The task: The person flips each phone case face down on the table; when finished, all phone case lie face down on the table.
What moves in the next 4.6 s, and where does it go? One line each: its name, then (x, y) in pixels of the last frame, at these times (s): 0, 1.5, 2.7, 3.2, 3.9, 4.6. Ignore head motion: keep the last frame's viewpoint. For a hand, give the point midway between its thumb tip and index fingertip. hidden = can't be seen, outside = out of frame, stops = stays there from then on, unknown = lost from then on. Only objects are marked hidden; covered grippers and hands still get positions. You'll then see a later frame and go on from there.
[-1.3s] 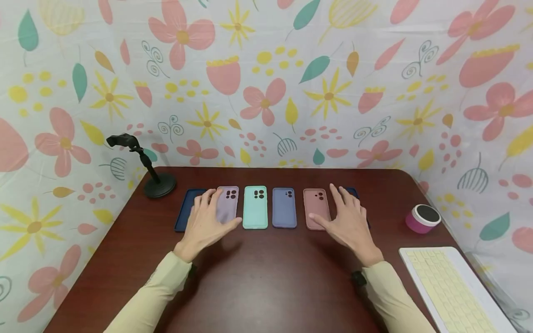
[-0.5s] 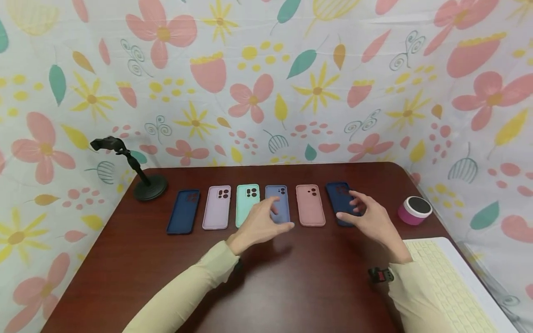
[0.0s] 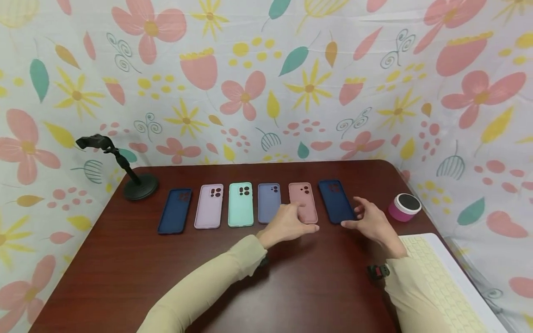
left hand: (321, 215) (345, 220) (357, 212) (358, 212) (350, 203) (341, 208)

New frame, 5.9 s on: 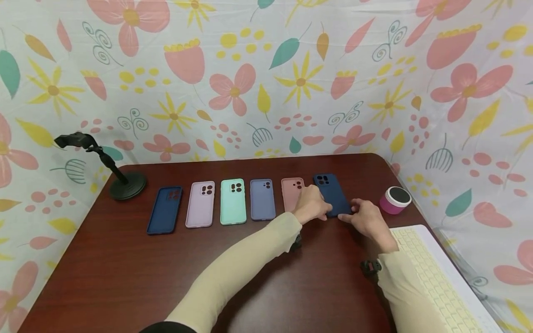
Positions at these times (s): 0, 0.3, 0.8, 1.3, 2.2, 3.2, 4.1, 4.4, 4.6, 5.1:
pink phone case: (294, 197) (294, 197) (294, 197) (294, 197) (297, 199) (304, 192) (298, 191) stops
left hand: (336, 209) (330, 198) (305, 210) (302, 215) (301, 210) (317, 208) (309, 197) (305, 196) stops
right hand: (355, 210) (346, 204) (325, 207) (316, 211) (314, 210) (319, 203) (311, 211) (311, 212) (311, 213) (315, 212)

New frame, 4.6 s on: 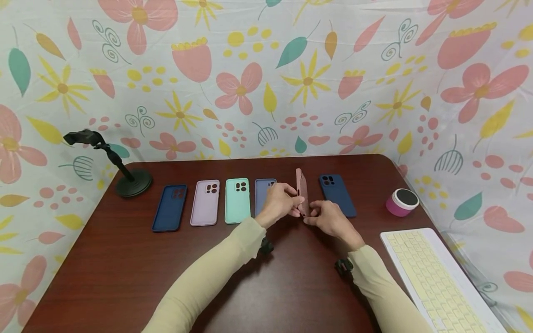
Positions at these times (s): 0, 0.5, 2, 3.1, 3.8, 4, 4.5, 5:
left hand: (310, 196) (309, 199) (308, 214) (273, 213) (269, 217) (269, 216) (270, 218) (280, 212)
right hand: (316, 213) (320, 213) (327, 212) (294, 215) (288, 212) (286, 212) (286, 210) (290, 208)

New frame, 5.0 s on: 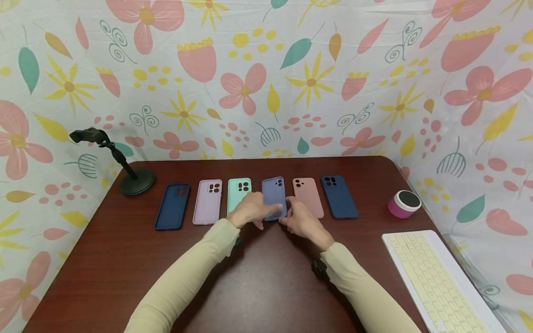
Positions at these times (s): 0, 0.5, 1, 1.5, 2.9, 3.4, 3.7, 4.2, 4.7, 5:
left hand: (282, 212) (288, 208) (292, 210) (287, 205) (275, 203) (276, 208) (276, 211) (274, 204) (254, 201) (241, 204)
right hand: (292, 208) (295, 205) (296, 204) (288, 205) (291, 212) (294, 211) (294, 211) (292, 208) (269, 214) (262, 215)

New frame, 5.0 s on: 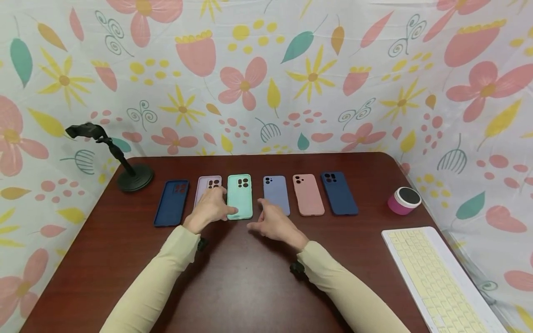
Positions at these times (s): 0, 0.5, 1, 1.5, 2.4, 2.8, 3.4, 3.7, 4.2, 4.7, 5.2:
left hand: (240, 201) (241, 211) (241, 214) (242, 214) (251, 205) (255, 203) (259, 201) (256, 199) (249, 195) (243, 196) (240, 198)
right hand: (262, 212) (258, 209) (255, 214) (256, 211) (258, 206) (260, 203) (258, 200) (256, 201) (251, 206) (251, 213) (253, 214)

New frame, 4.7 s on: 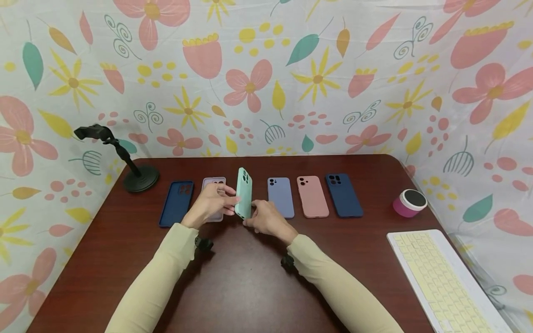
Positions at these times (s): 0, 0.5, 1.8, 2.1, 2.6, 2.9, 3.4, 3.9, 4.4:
left hand: (247, 197) (244, 199) (247, 206) (245, 202) (223, 201) (213, 204) (209, 207) stops
right hand: (255, 214) (257, 216) (262, 217) (262, 214) (247, 211) (237, 213) (228, 214) (224, 219) (225, 218)

